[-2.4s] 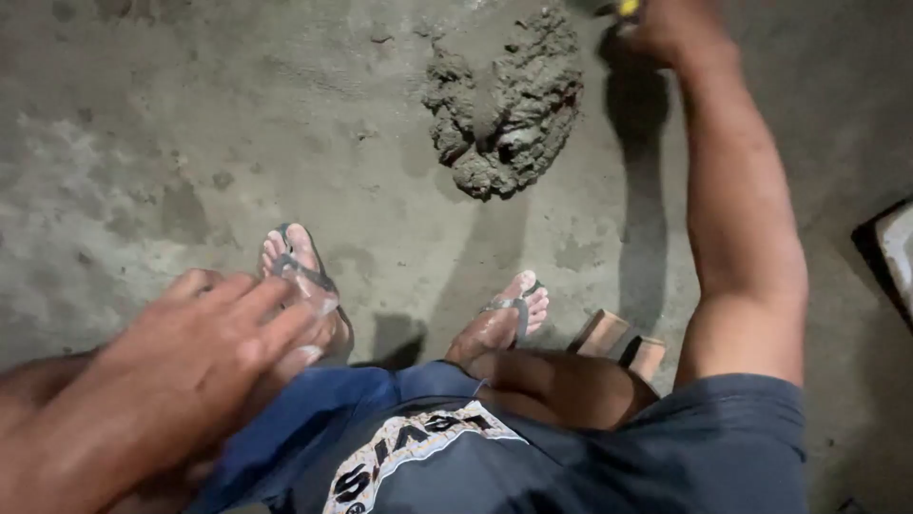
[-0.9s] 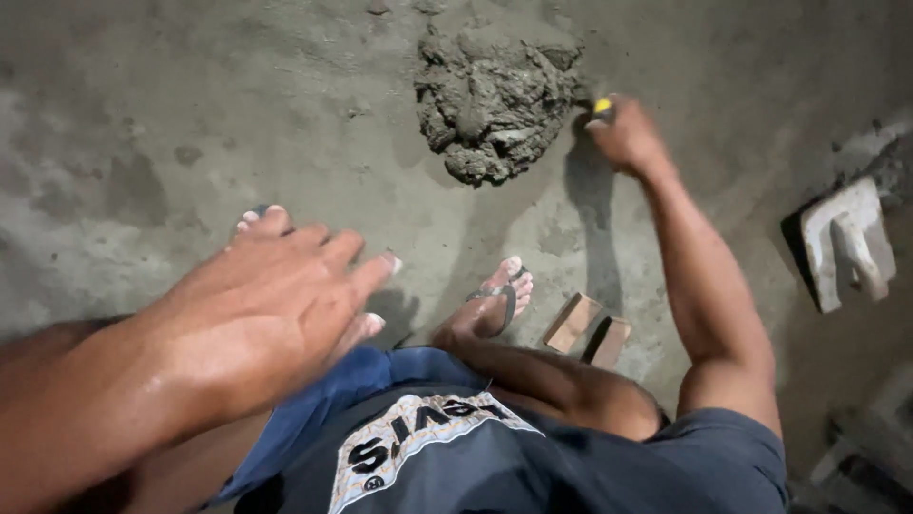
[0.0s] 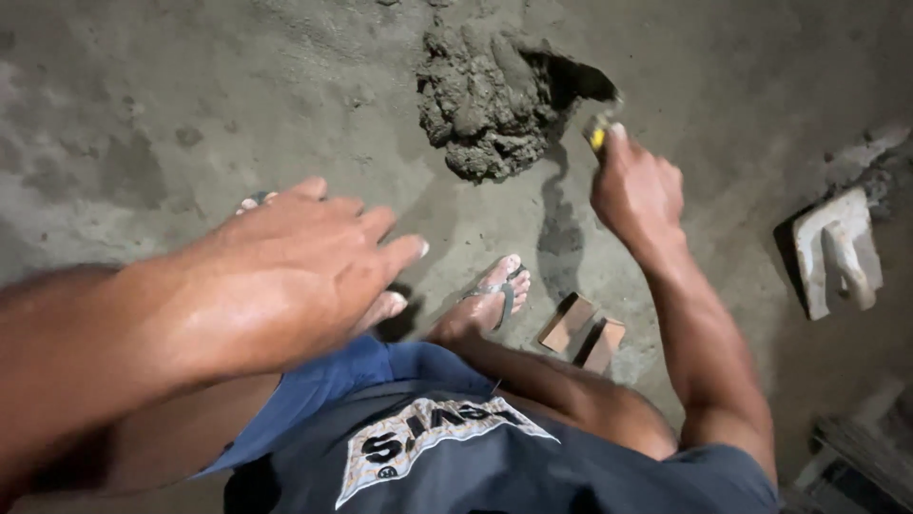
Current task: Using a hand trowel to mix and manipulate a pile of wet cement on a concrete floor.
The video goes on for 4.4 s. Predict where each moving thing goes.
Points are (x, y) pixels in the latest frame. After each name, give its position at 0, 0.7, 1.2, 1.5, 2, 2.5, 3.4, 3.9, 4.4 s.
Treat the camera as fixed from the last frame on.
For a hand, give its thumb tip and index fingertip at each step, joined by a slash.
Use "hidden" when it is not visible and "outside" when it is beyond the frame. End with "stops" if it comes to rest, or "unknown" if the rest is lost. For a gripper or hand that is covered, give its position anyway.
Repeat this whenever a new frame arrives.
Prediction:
hand trowel with yellow and black handle: (592, 91) (551, 82) (520, 111) (510, 120) (497, 146) (502, 183) (436, 216) (449, 152) (493, 162)
pile of wet grey cement: (488, 100) (491, 97) (493, 92) (483, 95) (483, 104) (500, 107) (509, 98) (504, 92) (495, 89)
left hand: (395, 303)/(391, 273) (382, 289)/(394, 261) (370, 275)/(403, 256) (375, 280)/(375, 285) (369, 296)/(375, 267) (379, 311)/(369, 282) (373, 307)/(385, 269) (376, 320)/(384, 280) (368, 312)/(384, 267)
right hand: (615, 163)/(611, 151) (574, 140)/(583, 171) (545, 142)/(545, 198) (547, 170)/(541, 162) (542, 226)/(550, 215) (516, 203)/(527, 203) (465, 240)/(458, 249) (465, 190)/(472, 194) (534, 195)/(529, 209)

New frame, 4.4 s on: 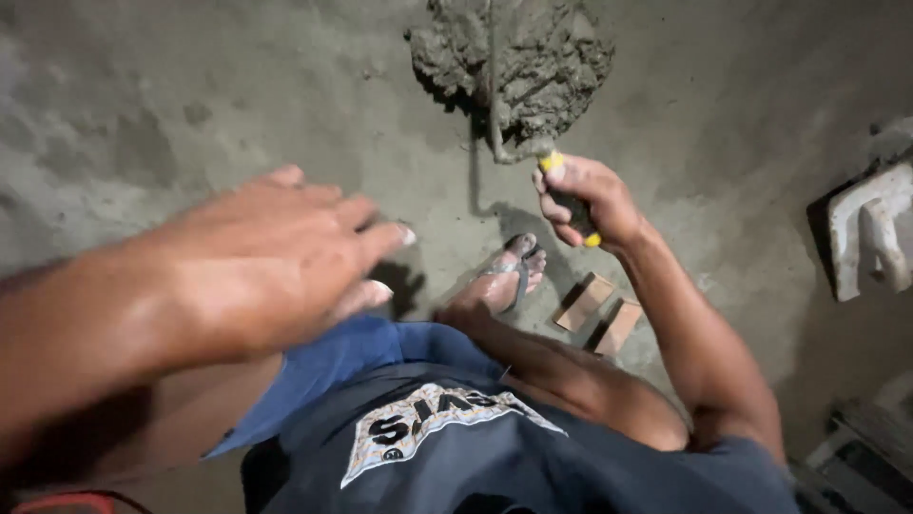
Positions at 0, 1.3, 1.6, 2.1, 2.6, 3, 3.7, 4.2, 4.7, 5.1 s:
hand trowel with yellow and black handle: (506, 143) (620, 48) (700, 7) outside (587, 71) (631, 130) (581, 69) (558, 164) (650, 93) (546, 87)
pile of wet grey cement: (511, 64) (499, 69) (509, 56) (520, 55) (505, 64) (495, 58) (493, 62) (503, 70) (507, 43) (506, 55)
left hand: (379, 302)/(394, 255) (380, 296)/(383, 262) (367, 298)/(364, 257) (369, 315)/(366, 271) (385, 276)/(376, 247) (362, 291)/(360, 257) (398, 280)/(386, 254) (390, 288)/(384, 251) (403, 285)/(389, 259) (400, 281)/(391, 254)
right hand: (549, 177)/(543, 191) (602, 119)/(613, 101) (697, 20)/(733, 17) (626, 11)/outside (600, 152)/(612, 137) (635, 148)/(637, 160) (596, 151)/(611, 125) (550, 173)/(559, 192) (646, 145)/(668, 166) (536, 153)/(554, 159)

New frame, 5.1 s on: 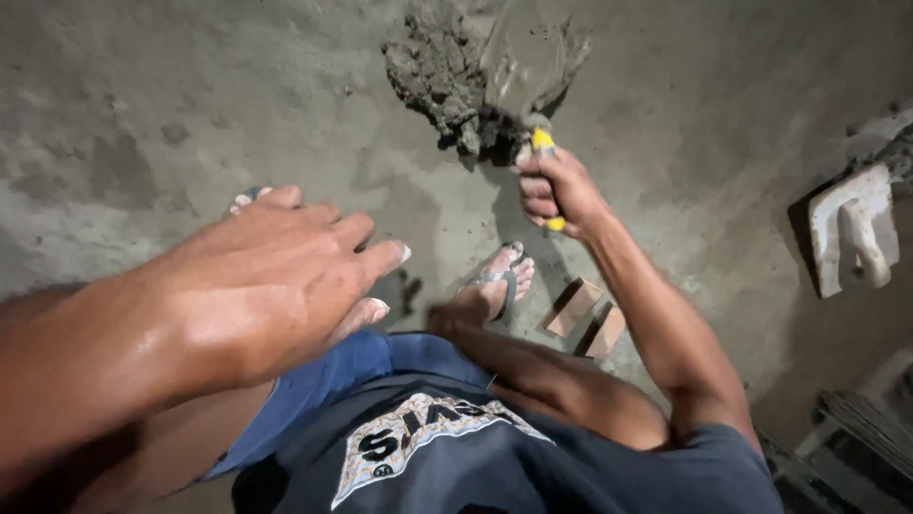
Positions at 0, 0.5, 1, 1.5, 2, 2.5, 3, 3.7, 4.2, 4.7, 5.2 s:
hand trowel with yellow and black handle: (528, 97) (543, 204) (588, 120) (493, 166) (496, 137) (514, 111) (395, 152) (503, 95) (332, 81) (433, 76) (515, 77)
pile of wet grey cement: (482, 74) (484, 80) (510, 84) (498, 68) (491, 74) (488, 68) (492, 66) (481, 66) (516, 76) (504, 63) (495, 68)
left hand: (378, 310)/(370, 280) (373, 311)/(363, 277) (381, 316)/(377, 269) (377, 310)/(378, 272) (388, 319)/(381, 282) (377, 314)/(377, 277) (384, 327)/(372, 292) (367, 324)/(353, 294) (380, 333)/(377, 290) (376, 332)/(366, 296) (367, 323)/(350, 294)
right hand: (519, 164)/(537, 170) (607, 185)/(609, 188) (645, 115)/(645, 121) (544, 175)/(558, 182) (520, 171)/(538, 165) (553, 156)/(549, 160) (434, 195)/(426, 183) (529, 143)/(510, 158) (333, 132)/(352, 150) (420, 93)/(421, 101) (548, 112)/(527, 121)

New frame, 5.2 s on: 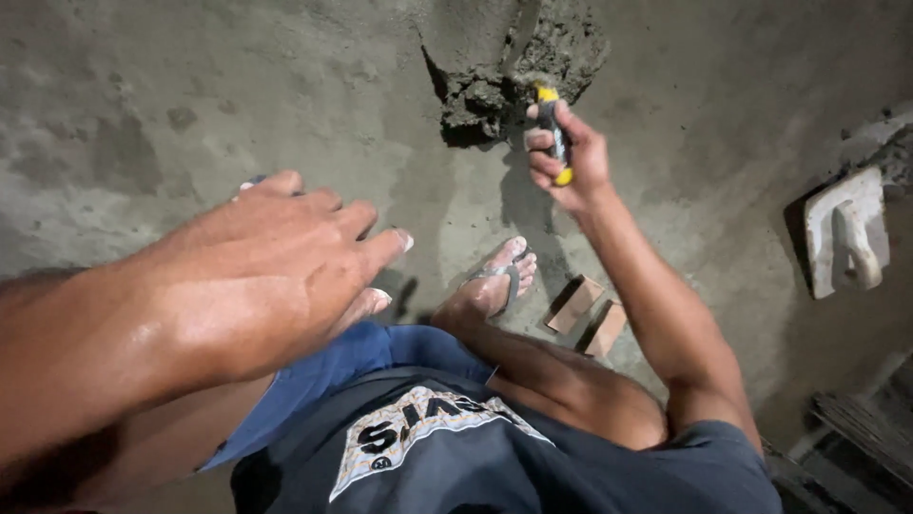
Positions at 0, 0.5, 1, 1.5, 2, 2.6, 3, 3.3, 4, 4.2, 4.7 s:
hand trowel with yellow and black handle: (525, 71) (644, 106) (615, 73) (581, 68) (622, 22) (583, 62) (594, 170) (576, 117) (542, 87) (497, 183) (497, 150)
pile of wet grey cement: (511, 57) (512, 61) (518, 57) (497, 63) (502, 66) (507, 67) (512, 55) (519, 61) (522, 66) (513, 69) (502, 78)
left hand: (382, 302)/(365, 275) (378, 296)/(367, 265) (387, 310)/(387, 270) (389, 291)/(375, 264) (369, 306)/(361, 273) (396, 286)/(389, 257) (383, 290)/(381, 254) (392, 302)/(387, 269) (404, 292)/(398, 261) (396, 286)/(388, 257) (402, 306)/(386, 271)
right hand: (557, 107)/(536, 115) (657, 159)/(671, 158) (610, 123)/(623, 117) (584, 130)/(590, 109) (621, 43)/(633, 43) (602, 135)/(608, 119) (585, 188)/(587, 190) (560, 143)/(574, 138) (560, 129)/(554, 158) (519, 210)/(507, 206) (550, 164)/(541, 159)

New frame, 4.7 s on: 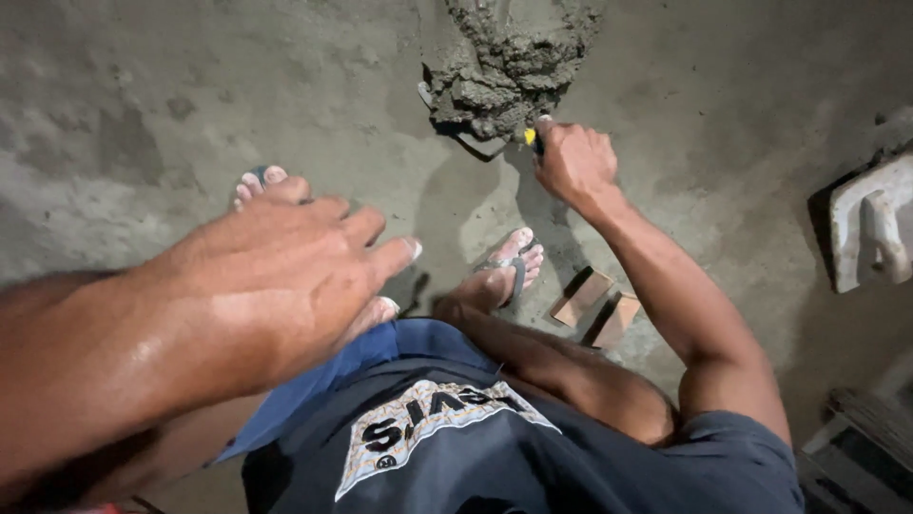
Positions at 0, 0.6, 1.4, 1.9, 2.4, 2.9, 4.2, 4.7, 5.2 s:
hand trowel with yellow and black handle: (502, 140) (564, 90) (442, 108) (512, 93) (605, 85) (605, 72) (556, 147) (595, 88) (542, 97)
pile of wet grey cement: (506, 64) (510, 56) (512, 50) (518, 53) (496, 53) (514, 47) (508, 61) (535, 66) (518, 54)
left hand: (391, 312)/(375, 274) (389, 300)/(367, 272) (393, 316)/(376, 285) (387, 305)/(366, 281) (376, 301)/(362, 268) (382, 319)/(371, 282) (376, 309)/(358, 268) (377, 312)/(370, 267) (384, 305)/(368, 267)
right hand: (557, 155)/(548, 150) (575, 148)/(577, 153) (480, 149)/(493, 136) (552, 130)/(536, 137) (618, 150)/(618, 131) (597, 107)/(596, 101) (630, 137)/(636, 135) (665, 99)/(660, 70) (585, 122)/(585, 126)

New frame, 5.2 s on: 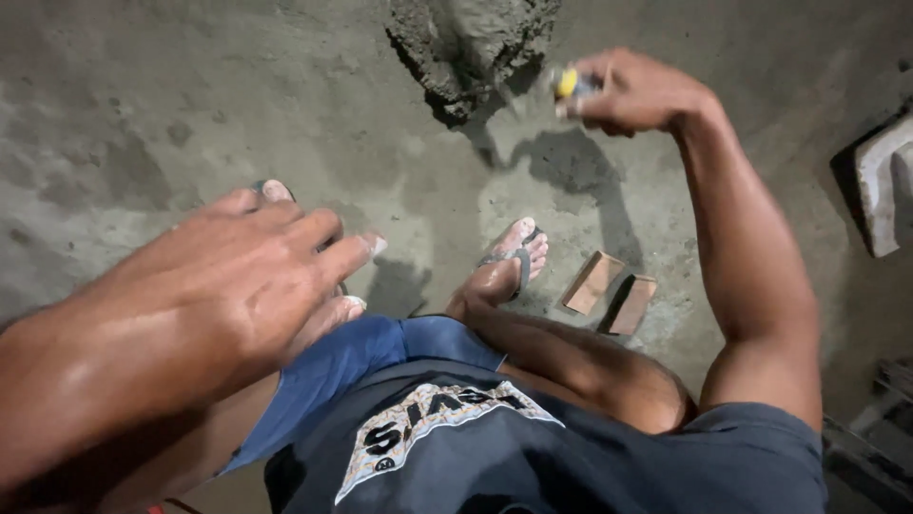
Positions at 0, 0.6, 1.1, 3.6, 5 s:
hand trowel with yellow and black handle: (516, 89) (502, 105) (504, 76) outside (617, 18)
left hand: (360, 311)/(345, 274) (362, 316)/(363, 270) (359, 308)/(355, 266) (368, 313)/(361, 267) (377, 302)/(379, 257)
right hand: (562, 109)/(564, 113) (553, 107)/(554, 117) (545, 123)/(563, 125) (624, 8)/outside (616, 78)/(634, 23)

